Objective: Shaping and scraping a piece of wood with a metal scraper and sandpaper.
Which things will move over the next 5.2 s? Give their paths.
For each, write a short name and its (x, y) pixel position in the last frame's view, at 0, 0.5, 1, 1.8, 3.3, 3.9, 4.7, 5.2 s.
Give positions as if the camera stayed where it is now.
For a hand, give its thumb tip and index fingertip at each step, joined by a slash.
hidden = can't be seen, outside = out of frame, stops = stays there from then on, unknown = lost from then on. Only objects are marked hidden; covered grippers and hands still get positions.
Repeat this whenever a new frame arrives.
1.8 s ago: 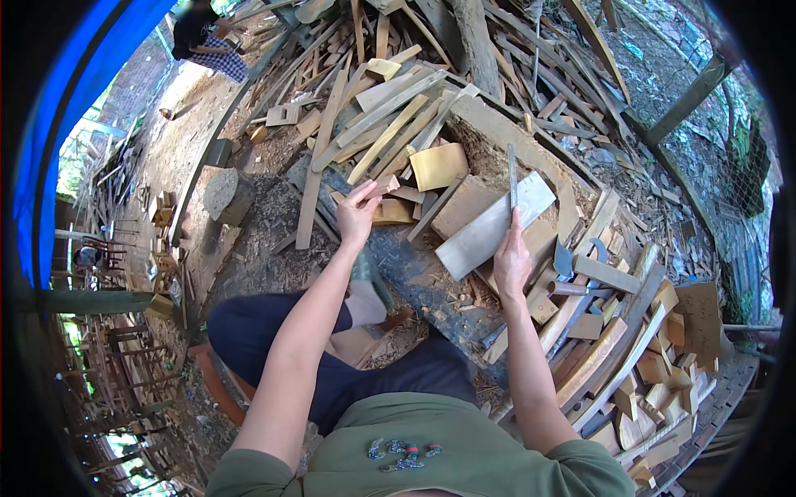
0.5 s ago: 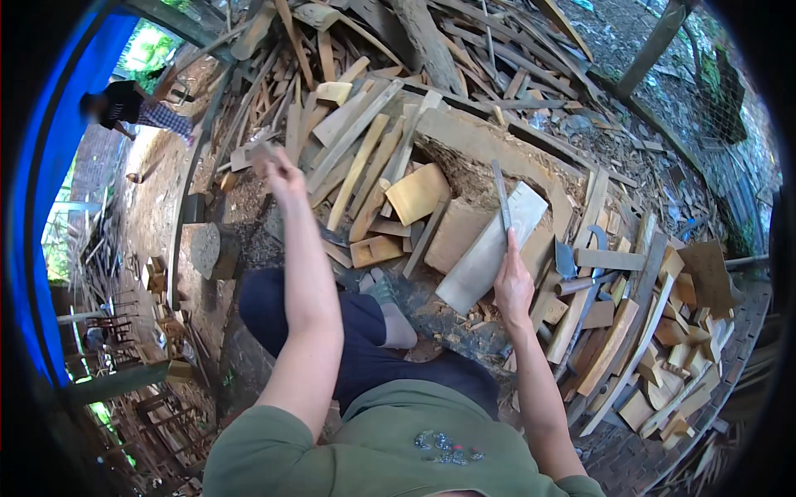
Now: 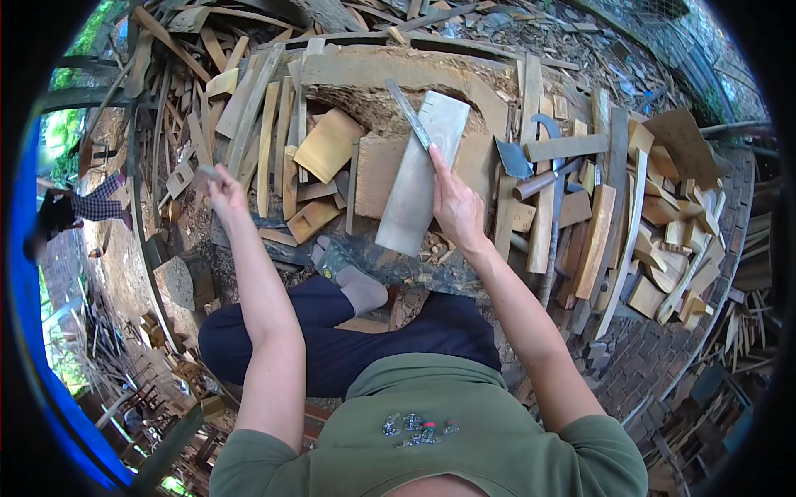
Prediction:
small pinkish sanding block: (206, 178) (270, 185) stops
long metal scraper blade: (410, 117) (391, 159) (410, 137) (397, 139) (393, 109) (394, 89) (382, 79) (378, 58)
curved pale grey wooden plank: (422, 173) (424, 165) (429, 162) (428, 163) (403, 155) (402, 154) (402, 145) (405, 140)
left hand: (204, 183)/(209, 172) (428, 230)/(386, 187) (431, 225)/(387, 178) (421, 228)/(383, 184) (408, 204)/(385, 183) (423, 212)/(388, 178) (422, 202)/(387, 166) (422, 192)/(390, 154)
right hand: (436, 180)/(432, 147) (443, 211)/(428, 180) (456, 181)/(443, 152) (445, 198)/(428, 163) (434, 177)/(425, 142) (436, 138)/(415, 109) (435, 134)/(409, 102) (427, 111)/(403, 80)

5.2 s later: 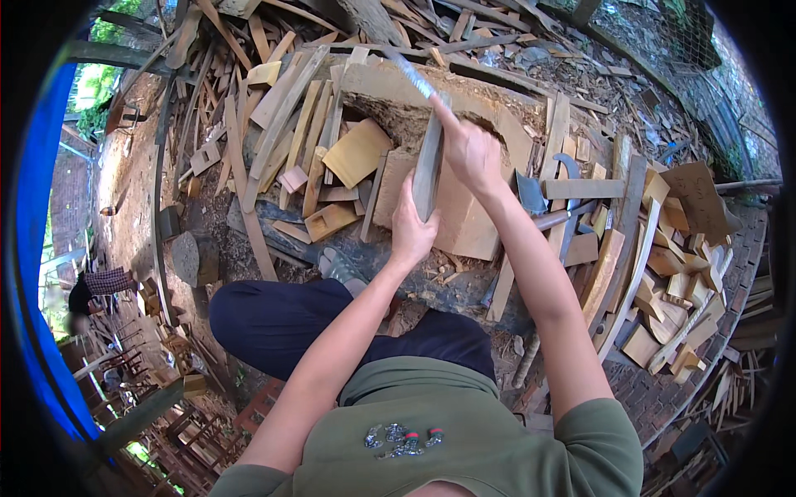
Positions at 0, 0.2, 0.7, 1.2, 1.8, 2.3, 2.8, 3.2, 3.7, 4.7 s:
long metal scraper blade: (414, 77) (401, 96) (390, 121) (388, 120) (403, 105) (402, 106) (407, 95) (405, 102) (392, 118) (469, 116)
curved pale grey wooden plank: (428, 159) (426, 161) (430, 160) (431, 156) (432, 172) (427, 174) (427, 173) (429, 172) (427, 172) (435, 183)
left hand: (437, 212)/(412, 171) (435, 215)/(409, 174) (440, 212)/(413, 173) (440, 209)/(414, 171) (439, 240)/(409, 202) (435, 244)/(409, 205) (433, 242)/(406, 203) (435, 241)/(407, 203) (434, 245)/(409, 206) (430, 239)/(395, 202)
right hand: (452, 135)/(434, 102) (444, 150)/(426, 117) (446, 161)/(426, 131) (443, 163)/(421, 134) (450, 165)/(430, 135) (452, 167)/(429, 138) (447, 152)/(427, 123) (452, 152)/(428, 127) (451, 164)/(428, 139) (451, 184)/(484, 147)

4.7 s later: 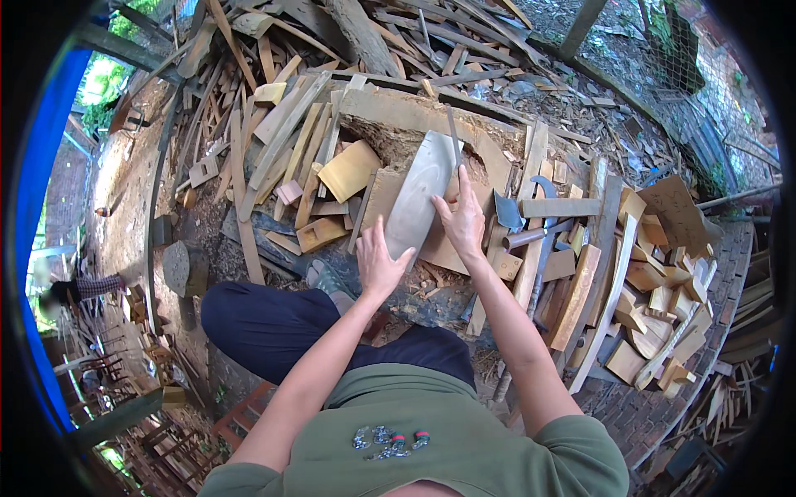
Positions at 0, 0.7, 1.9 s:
long metal scraper blade: (454, 139) (419, 151) (442, 112)
left hand: (414, 251)/(383, 215) (402, 241)/(398, 209) (408, 242)/(399, 211)
right hand: (436, 201)/(466, 167) (448, 203)/(441, 176) (463, 171)/(457, 138)

